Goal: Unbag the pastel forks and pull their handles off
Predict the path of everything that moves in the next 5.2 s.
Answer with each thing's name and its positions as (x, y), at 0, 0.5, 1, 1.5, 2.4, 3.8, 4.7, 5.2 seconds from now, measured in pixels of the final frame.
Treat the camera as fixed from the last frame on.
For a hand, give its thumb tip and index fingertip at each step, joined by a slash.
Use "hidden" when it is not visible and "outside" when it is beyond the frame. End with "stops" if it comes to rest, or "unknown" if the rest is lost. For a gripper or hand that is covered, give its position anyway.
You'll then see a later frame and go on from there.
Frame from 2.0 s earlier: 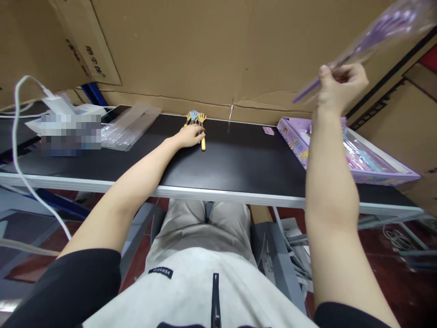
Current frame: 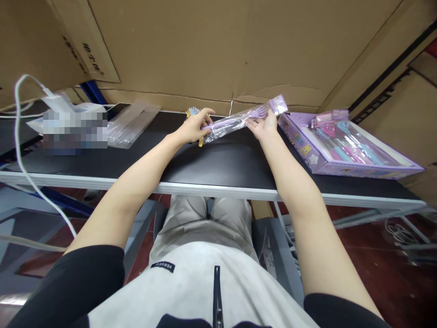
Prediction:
clear plastic sleeve: (242, 119) (243, 116) (262, 107) (254, 109) (239, 109) (204, 160) (190, 156) (188, 156)
purple hand-shaped fork: (236, 119) (231, 113) (184, 105) (190, 114) (197, 129) hidden hidden hidden
purple header card: (278, 105) (282, 107) (302, 116) (296, 110) (282, 106) (216, 111) (214, 116) (210, 116)
left hand: (209, 133)/(215, 116) (198, 121)/(207, 112) (186, 115)/(185, 106) (189, 126)/(193, 123) (191, 122)/(191, 125) (210, 120)/(212, 123) (205, 123)/(208, 124) (200, 122)/(200, 125)
right hand: (267, 98)/(256, 106) (273, 106)/(262, 104) (293, 110)/(283, 103) (288, 104)/(274, 102) (276, 98)/(261, 102) (213, 118)/(216, 116) (215, 111)/(224, 117) (220, 112)/(223, 116)

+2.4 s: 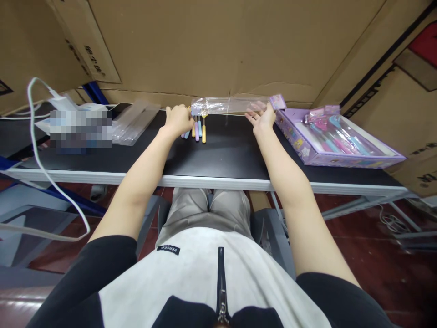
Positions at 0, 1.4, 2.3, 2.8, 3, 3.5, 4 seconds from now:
clear plastic sleeve: (236, 106) (204, 155) (190, 152) stops
purple header card: (277, 102) (214, 109) (212, 113) stops
left hand: (190, 119)/(191, 122) (209, 117)/(210, 120) (204, 120)/(207, 121) (199, 120)/(199, 122) (204, 120)/(206, 123) (202, 119)/(203, 123) unknown
right hand: (270, 95)/(256, 99) (211, 115)/(214, 113) (213, 108)/(222, 114) (218, 109)/(221, 113) (215, 114)/(216, 114) stops

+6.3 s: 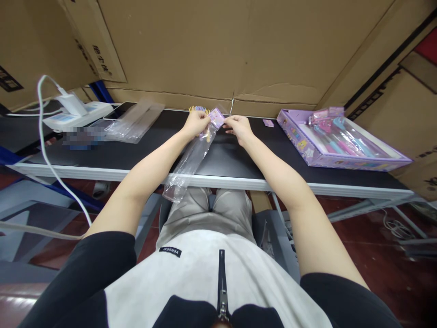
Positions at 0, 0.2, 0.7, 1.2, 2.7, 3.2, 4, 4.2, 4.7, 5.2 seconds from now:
clear plastic sleeve: (193, 155) (193, 155) (194, 157) (194, 156) (194, 156) (194, 155) (194, 144) (203, 144) (210, 120) (143, 111)
purple header card: (216, 118) (214, 119) (229, 105) (241, 112) (267, 121) (265, 120) (266, 122) (266, 122) (266, 122) hidden
left hand: (208, 119)/(208, 123) (206, 119)/(205, 124) (205, 117)/(204, 124) (206, 120)/(206, 123) (208, 121)/(208, 124) (207, 119)/(209, 121) (203, 105)/(203, 112) unknown
right hand: (223, 121)/(225, 122) (221, 122)/(222, 122) (235, 112)/(236, 112) (246, 116)/(244, 113) (266, 122)/(270, 121) (267, 124)/(269, 120) (210, 115)/(205, 108) (215, 114)/(208, 112) (229, 103)/(228, 96) (243, 107)/(240, 107)

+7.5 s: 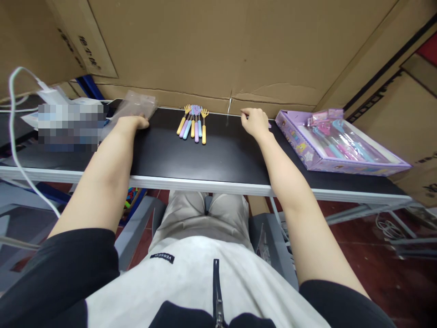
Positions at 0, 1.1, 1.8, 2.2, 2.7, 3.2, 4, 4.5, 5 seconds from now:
clear sleeve with pink header: hidden hidden hidden hidden hidden (333, 137) (334, 106) (321, 72) (254, 113)
pink hand-shaped fork: hidden hidden hidden hidden hidden (333, 138) (337, 109) (305, 83) (249, 116)
left hand: (150, 122)/(142, 115) (169, 89)/(170, 87) (192, 114)/(195, 112) (205, 129)/(204, 122) (205, 130)/(206, 122) (205, 130)/(205, 124) (205, 130)/(206, 124) (204, 129)/(205, 120) (217, 129)/(215, 120)
right hand: (243, 114)/(239, 112) (242, 116)/(238, 113) (239, 120)/(234, 119) (231, 132)/(227, 131) (246, 122)/(240, 119) (332, 145)/(341, 135) (336, 127)/(339, 118) (276, 84)/(262, 85) (256, 99)/(248, 108)

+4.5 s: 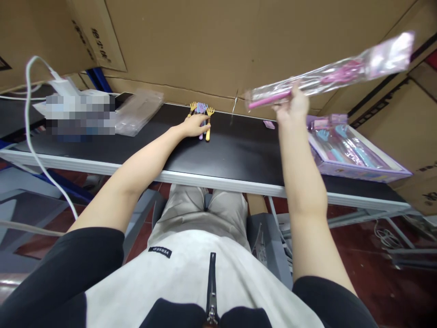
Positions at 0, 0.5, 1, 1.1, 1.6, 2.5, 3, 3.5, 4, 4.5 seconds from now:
clear sleeve with pink header: (328, 77) (259, 114) (260, 109) (258, 111) (250, 115) (277, 113) (269, 115) (262, 115) (251, 127) (236, 149)
pink hand-shaped fork: (311, 87) (254, 117) (253, 113) (251, 114) (241, 116) (199, 105) (199, 108) (209, 119) (209, 114) (209, 114)
left hand: (209, 126)/(210, 119) (222, 127)/(220, 119) (221, 125)/(217, 123) (219, 124)/(214, 123) (212, 117)/(209, 118) (203, 99)/(197, 99) (209, 107)/(206, 101) (212, 129)/(206, 130) (212, 129)/(213, 126) (220, 117)/(220, 120)
right hand: (283, 86)/(268, 87) (261, 99)/(253, 109) (255, 100)/(248, 110) (253, 102)/(247, 110) (257, 104)/(252, 110) (311, 111)/(301, 108) (302, 108)/(296, 106) (298, 103)/(288, 104) (285, 100)/(276, 104) (250, 106)/(240, 112)

